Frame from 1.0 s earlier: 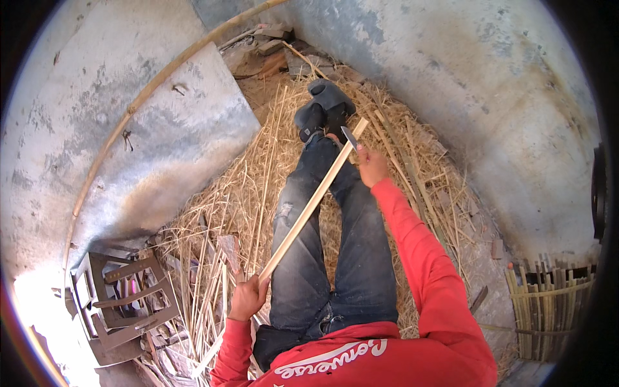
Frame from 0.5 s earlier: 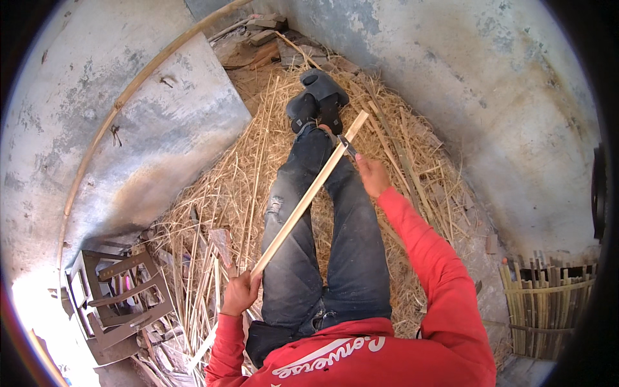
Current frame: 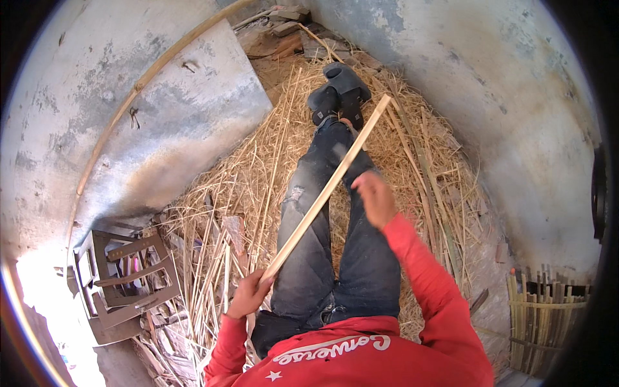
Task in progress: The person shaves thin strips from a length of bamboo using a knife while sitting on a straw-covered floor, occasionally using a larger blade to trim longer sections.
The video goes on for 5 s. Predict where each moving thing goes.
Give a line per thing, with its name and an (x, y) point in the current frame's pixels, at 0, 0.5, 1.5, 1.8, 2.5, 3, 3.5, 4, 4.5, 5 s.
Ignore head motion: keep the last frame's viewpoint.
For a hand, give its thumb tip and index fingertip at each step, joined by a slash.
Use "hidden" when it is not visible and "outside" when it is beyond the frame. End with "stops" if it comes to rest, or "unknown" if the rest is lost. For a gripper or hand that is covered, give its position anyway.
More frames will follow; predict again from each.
long flat bamboo strip: (312, 213) (320, 192) (304, 208) (290, 232) (277, 265) (306, 213) (298, 224) (288, 240) (288, 239) (298, 223)
knife with pink handle: (354, 170) (311, 226) (307, 227) (307, 226) (384, 144) (332, 200) (335, 176) (357, 150) (351, 159) (329, 197)
left hand: (272, 280)/(271, 281) (297, 246)/(295, 241) (278, 276)/(274, 273) (251, 308)/(250, 305) (224, 349)/(226, 347) (264, 287)/(265, 283) (261, 295)/(260, 293) (243, 323)/(243, 318) (239, 321)/(240, 316) (250, 305)/(253, 299)
right hand: (361, 180)/(358, 185) (311, 233)/(324, 236) (303, 233)/(317, 236) (303, 232)/(316, 235) (382, 151)/(382, 164) (331, 206)/(338, 214) (335, 183)/(344, 194) (360, 153)/(360, 176) (357, 157)/(353, 179) (335, 192)/(338, 212)

